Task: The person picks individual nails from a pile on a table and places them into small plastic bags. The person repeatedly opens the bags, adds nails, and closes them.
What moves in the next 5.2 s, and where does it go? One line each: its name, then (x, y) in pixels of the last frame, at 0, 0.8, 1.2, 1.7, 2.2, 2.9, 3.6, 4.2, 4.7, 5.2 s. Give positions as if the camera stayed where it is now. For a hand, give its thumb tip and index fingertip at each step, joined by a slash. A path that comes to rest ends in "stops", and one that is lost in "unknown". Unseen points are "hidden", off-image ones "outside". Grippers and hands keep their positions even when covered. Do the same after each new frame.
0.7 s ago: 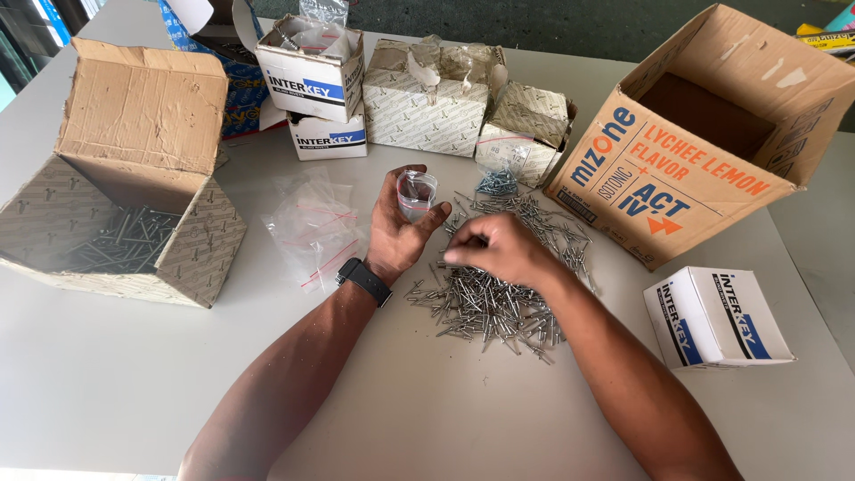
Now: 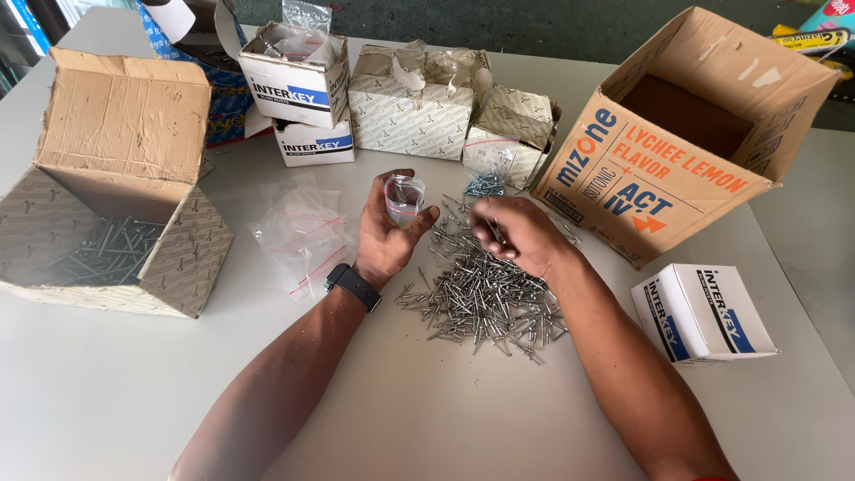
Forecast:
small clear plastic zip bag: (403, 200) (405, 201) (407, 201) (444, 229) (446, 232) (442, 228) (434, 222) (431, 226) (395, 213) (427, 217)
small bunch of silver nails: (496, 234) (487, 225) (488, 231) (497, 204) (472, 206) (451, 236) hidden hidden (405, 246) hidden
left hand: (437, 208)/(411, 176) (438, 211)/(412, 176) (438, 211)/(414, 176) (468, 251)/(451, 200) (466, 254)/(448, 213) (463, 249)/(446, 210) (462, 237)/(441, 204) (461, 241)/(442, 207) (416, 195)/(410, 180) (459, 236)/(440, 198)
right hand: (482, 207)/(474, 222) (464, 234)/(463, 232) (481, 214)/(473, 217) (509, 159)/(498, 171) (491, 167)/(477, 159) (468, 191)/(457, 162) (459, 199)/(465, 189) (451, 211)/(455, 208) (480, 249)/(483, 252) (485, 239)/(485, 241)

